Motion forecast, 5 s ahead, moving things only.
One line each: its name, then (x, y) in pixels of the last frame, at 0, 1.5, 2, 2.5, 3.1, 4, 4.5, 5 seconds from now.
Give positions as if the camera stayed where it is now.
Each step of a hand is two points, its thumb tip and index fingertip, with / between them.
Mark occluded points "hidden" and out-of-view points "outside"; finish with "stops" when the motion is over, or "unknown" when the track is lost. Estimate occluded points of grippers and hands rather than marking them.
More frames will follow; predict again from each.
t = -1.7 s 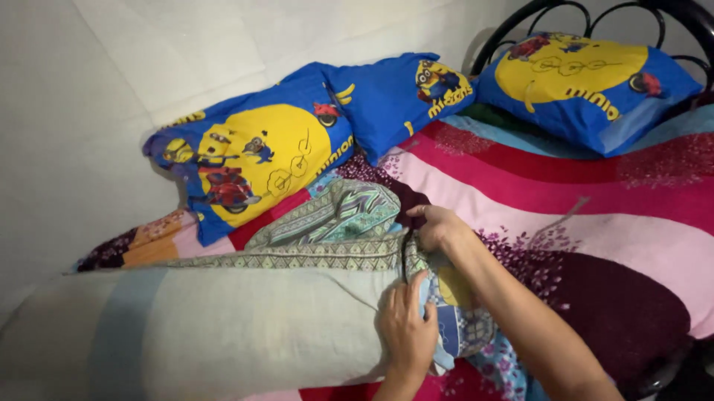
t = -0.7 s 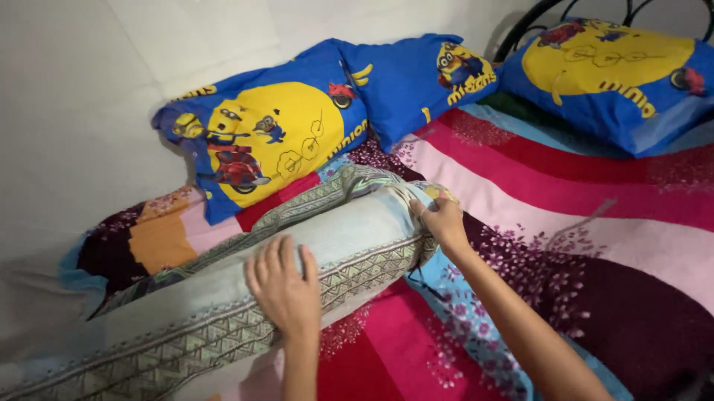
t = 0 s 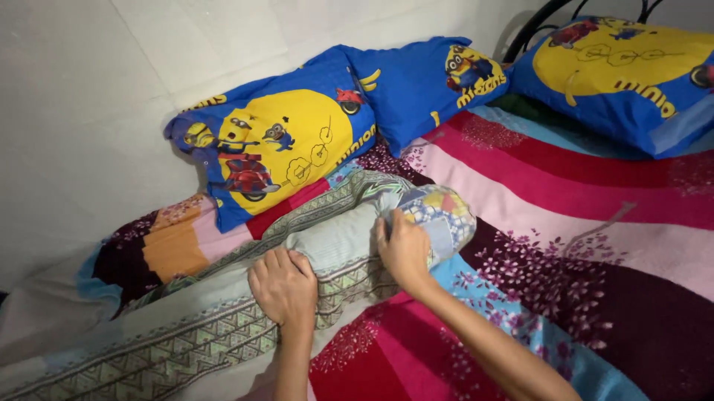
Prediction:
pale green and blue bolster cover: (218, 317) (277, 336) (270, 341) (280, 364) (278, 366) (259, 362) (244, 327) (248, 264)
Winnie the Pooh print bolster pillow: (438, 221) (471, 257) (460, 258) (466, 266) (485, 284) (479, 271) (505, 234) (485, 184)
left hand: (288, 251)/(287, 262) (452, 250)/(404, 229) (405, 237)/(387, 222) (416, 262)/(415, 257) (447, 284)/(436, 278) unknown
right hand: (381, 224)/(390, 222) (432, 313)/(431, 307) (441, 315)/(439, 322) (457, 323)/(470, 327) (408, 229)/(409, 237) (403, 233)/(412, 238) (450, 203)/(456, 201) (446, 198)/(446, 194)

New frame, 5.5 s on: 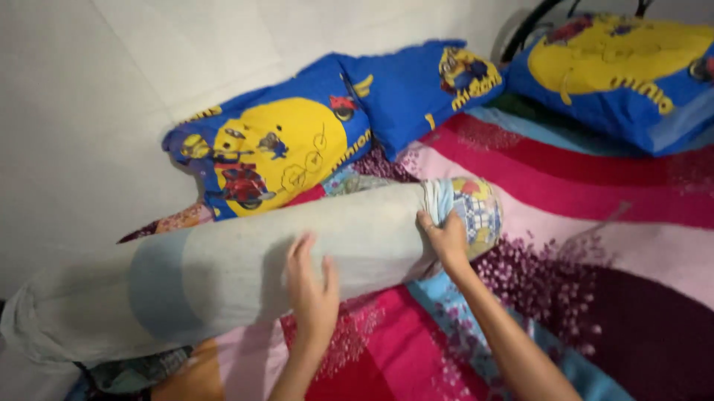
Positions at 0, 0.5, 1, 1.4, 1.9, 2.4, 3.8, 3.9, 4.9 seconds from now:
pale green and blue bolster cover: (234, 273) (242, 277) (229, 277) (216, 288) (219, 288) (230, 293) (242, 343) (243, 343) (261, 330)
Winnie the Pooh print bolster pillow: (475, 214) (483, 217) (480, 219) (462, 223) (459, 232) (468, 236) (492, 285) (489, 289) (507, 273)
left hand: (324, 260)/(311, 239) (354, 205)/(344, 212) (345, 209)/(343, 216) (348, 212)/(344, 219) (353, 221)/(349, 220) (437, 216)/(400, 210) (421, 254)/(415, 249) (421, 256)/(418, 253) (434, 340)/(416, 304)
right hand: (421, 215)/(440, 225) (430, 221)/(445, 230) (427, 190)/(442, 199) (392, 211)/(409, 205) (399, 233)/(404, 214) (403, 246)/(411, 242) (443, 232)/(434, 235) (438, 229)/(428, 239) (399, 233)/(411, 236)

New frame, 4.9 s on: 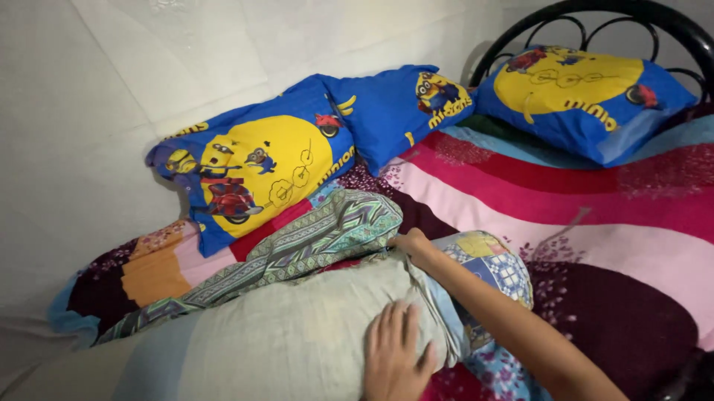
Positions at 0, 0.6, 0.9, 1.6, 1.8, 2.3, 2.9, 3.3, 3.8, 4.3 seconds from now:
pale green and blue bolster cover: (257, 343) (250, 348) (237, 342) (206, 313) (209, 306) (205, 298) (199, 286) stops
Winnie the Pooh print bolster pillow: (491, 273) (486, 271) (473, 263) (456, 234) (450, 229) (440, 228) (426, 225) stops
left hand: (430, 339)/(411, 306) (360, 339)/(336, 312) (352, 312)/(330, 293) (318, 241)/(308, 245) (312, 227)/(306, 235) (308, 219)/(304, 228) (300, 205)/(296, 213) (290, 201)/(290, 214) (293, 199)/(292, 210) (302, 229)/(293, 214)
right hand: (387, 241)/(399, 244) (373, 246)/(378, 231) (373, 246)/(385, 247) (398, 245)/(418, 218) (401, 252)/(421, 229) (379, 252)/(397, 235) (365, 256)/(382, 233) (378, 281)/(401, 277) (378, 275)/(380, 268) (374, 273)/(382, 261)

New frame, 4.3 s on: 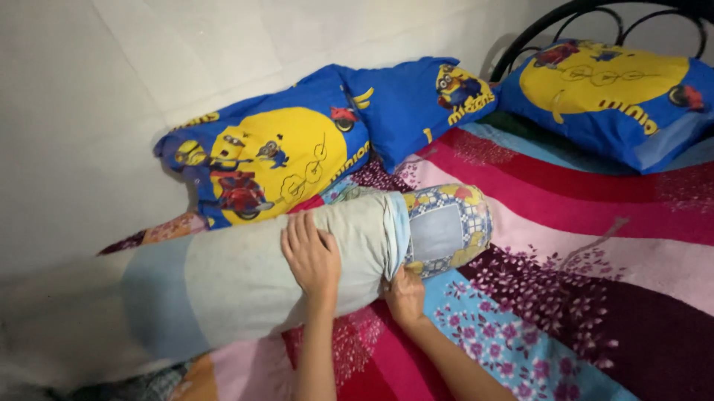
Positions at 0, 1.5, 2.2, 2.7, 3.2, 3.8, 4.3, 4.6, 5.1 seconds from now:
pale green and blue bolster cover: (206, 290) (273, 272) (279, 277) (278, 270) (263, 269) (263, 266) (275, 247) (279, 233) (272, 224)
Winnie the Pooh print bolster pillow: (446, 228) (496, 274) (515, 261) (510, 258) (499, 253) (495, 247) (499, 228) (500, 217) (479, 215)
left hand: (318, 233)/(309, 216) (319, 303)/(334, 314) (359, 289)/(368, 304) (366, 266)/(375, 281) (371, 271)/(381, 289) (369, 272)/(380, 279) (457, 252)/(407, 227) (448, 240)/(402, 201) (401, 217)/(390, 198)
right hand: (388, 278)/(397, 266) (400, 234)/(412, 243) (439, 260)/(449, 230) (435, 294)/(465, 273) (399, 298)/(436, 264) (415, 296)/(430, 254) (440, 221)/(427, 208) (437, 192)/(429, 187) (445, 183)/(451, 184)

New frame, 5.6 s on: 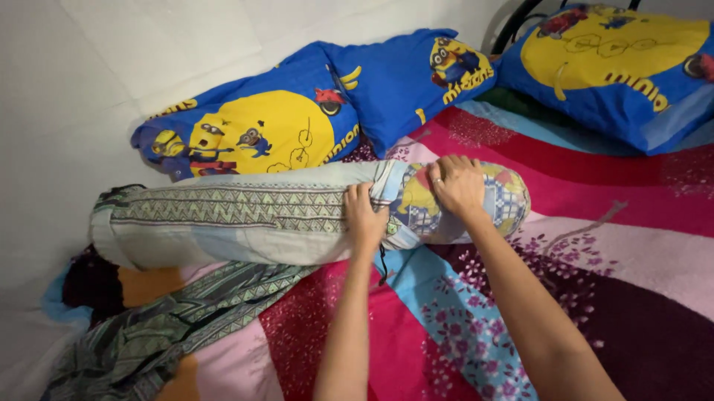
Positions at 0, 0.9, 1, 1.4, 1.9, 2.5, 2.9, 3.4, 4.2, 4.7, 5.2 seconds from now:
pale green and blue bolster cover: (245, 217) (255, 215) (254, 215) (250, 217) (239, 229) (238, 230) (241, 231) (238, 242) (236, 252) (230, 253) (223, 262)
Winnie the Pooh print bolster pillow: (461, 203) (470, 201) (469, 203) (467, 203) (465, 215) (457, 220) (459, 222) (455, 227) (460, 233) (456, 237) (456, 245)
left hand: (383, 206)/(372, 186) (407, 246)/(354, 235) (400, 248)/(354, 234) (382, 250)/(361, 235) (374, 236)/(358, 201) (369, 220)/(350, 198) (378, 229)/(355, 199) (378, 231)/(354, 207) (376, 233)/(355, 208) (359, 213)/(354, 206) (372, 215)/(359, 214)
right hand: (432, 164)/(437, 168) (435, 161)/(441, 166) (435, 161)/(440, 165) (434, 164)/(441, 169) (438, 183)/(440, 184) (440, 193)/(443, 195) (442, 198)/(445, 200) (443, 217)/(444, 213) (451, 237)/(448, 225) (452, 245)/(449, 231) (454, 259)/(451, 243)

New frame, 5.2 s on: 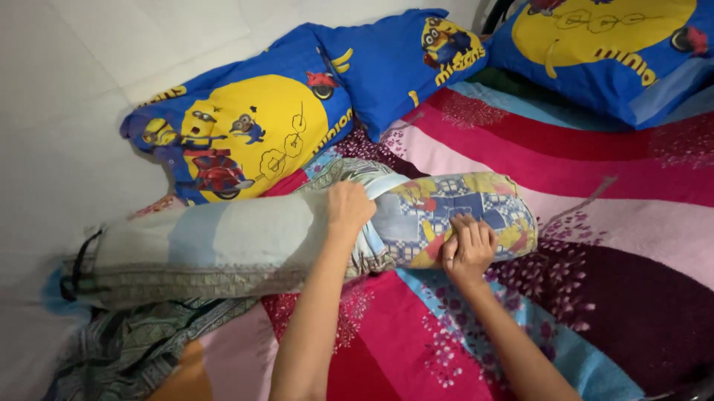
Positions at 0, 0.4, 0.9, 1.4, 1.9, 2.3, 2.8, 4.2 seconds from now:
pale green and blue bolster cover: (223, 247) (220, 259) (214, 262) (214, 282) (209, 286) (209, 292) (213, 291) (174, 321)
Winnie the Pooh print bolster pillow: (455, 221) (456, 231) (449, 236) (453, 251) (463, 251) (460, 256) (469, 251) (428, 192)
left hand: (370, 196)/(357, 196) (371, 189)/(365, 184) (351, 198)/(350, 200) (351, 228)/(352, 221) (359, 255)/(351, 233) (370, 275)/(357, 252) (297, 304)/(276, 301) (246, 232)/(237, 235)
right hand: (454, 234)/(450, 219) (454, 259)/(450, 247) (457, 268)/(452, 258) (442, 254)/(440, 248) (372, 208)/(372, 227) (373, 203)/(365, 212) (365, 201)/(371, 202) (357, 213)/(379, 221)

